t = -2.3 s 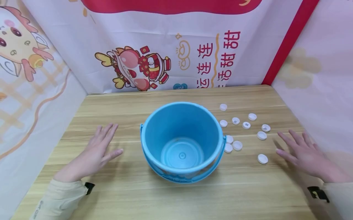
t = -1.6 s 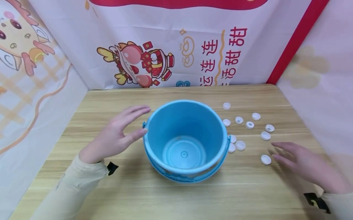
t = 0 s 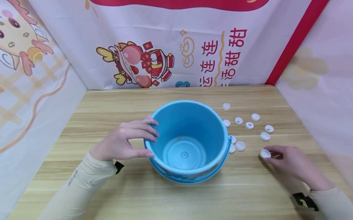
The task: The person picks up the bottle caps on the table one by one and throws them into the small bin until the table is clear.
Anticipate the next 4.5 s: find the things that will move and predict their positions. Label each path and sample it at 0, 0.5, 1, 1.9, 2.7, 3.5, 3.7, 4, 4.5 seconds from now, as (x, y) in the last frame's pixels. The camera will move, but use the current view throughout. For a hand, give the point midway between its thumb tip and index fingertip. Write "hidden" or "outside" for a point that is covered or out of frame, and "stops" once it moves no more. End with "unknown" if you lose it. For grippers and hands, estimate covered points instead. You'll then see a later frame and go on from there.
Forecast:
white bottle cap: (265, 154) (256, 129) (237, 107) (188, 96) (183, 161) stops
right hand: (260, 155) (252, 130) (233, 109) (185, 96) (183, 110) (211, 107) (224, 112) (236, 129) (244, 143)

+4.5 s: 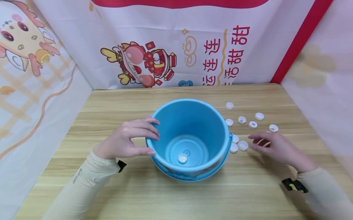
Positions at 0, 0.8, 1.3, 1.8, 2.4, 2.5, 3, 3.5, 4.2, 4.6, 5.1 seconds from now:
white bottle cap: (243, 145) (242, 145) (243, 145) (248, 138) (246, 116) (242, 112) (218, 99) (205, 98) (201, 99) (195, 153) (195, 153)
right hand: (246, 142) (240, 145) (238, 145) (242, 138) (241, 116) (238, 111) (214, 98) (201, 97) (196, 97) (196, 100) (203, 100)

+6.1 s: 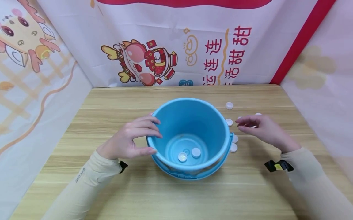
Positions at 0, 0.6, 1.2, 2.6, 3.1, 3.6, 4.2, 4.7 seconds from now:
white bottle cap: (233, 147) (233, 147) (234, 147) (237, 112) (222, 92) (204, 84) (190, 86) (184, 88)
right hand: (234, 125) (238, 145) (228, 149) (232, 113) (217, 93) (200, 84) (186, 87) (180, 89)

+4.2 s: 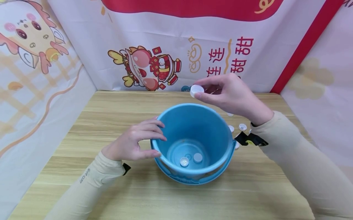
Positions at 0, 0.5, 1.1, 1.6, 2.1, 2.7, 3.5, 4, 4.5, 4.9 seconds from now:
white bottle cap: (197, 91) (191, 93) (190, 96) (201, 145) stops
white bottle cap: (237, 145) (237, 145) (237, 145) (237, 145) (237, 145) (237, 145) (238, 144) (238, 144) (240, 139) (243, 131)
right hand: (192, 92) (187, 94) (185, 96) (188, 101) (216, 99) (232, 131) (229, 143) (228, 144) (234, 140) (237, 131)

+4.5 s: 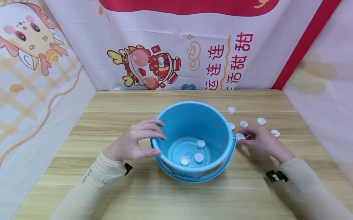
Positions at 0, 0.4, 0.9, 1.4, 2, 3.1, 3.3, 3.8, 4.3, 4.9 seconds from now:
white bottle cap: (240, 137) (243, 129) (247, 116) (236, 106) (211, 108) (193, 116) (192, 117) (191, 148) stops
left hand: (160, 146) (160, 146) (160, 146) (160, 145) (161, 146) (167, 155) (167, 155) (167, 155) (161, 150) (160, 152)
right hand: (235, 138) (238, 129) (242, 117) (232, 108) (207, 108) (189, 118) (188, 119) (193, 118) (227, 109) (264, 119)

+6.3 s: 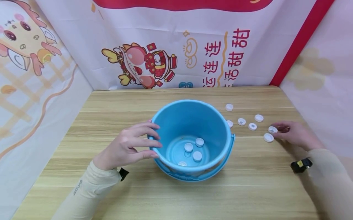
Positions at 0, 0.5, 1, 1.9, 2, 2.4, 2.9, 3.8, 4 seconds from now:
white bottle cap with printed code: (272, 130) (277, 125) (272, 114) (227, 108) (222, 107) (204, 111) (195, 118) (191, 163) (191, 163)
right hand: (267, 130) (271, 125) (267, 115) (223, 108) (217, 107) (200, 112) (191, 118) (203, 115) (219, 110)

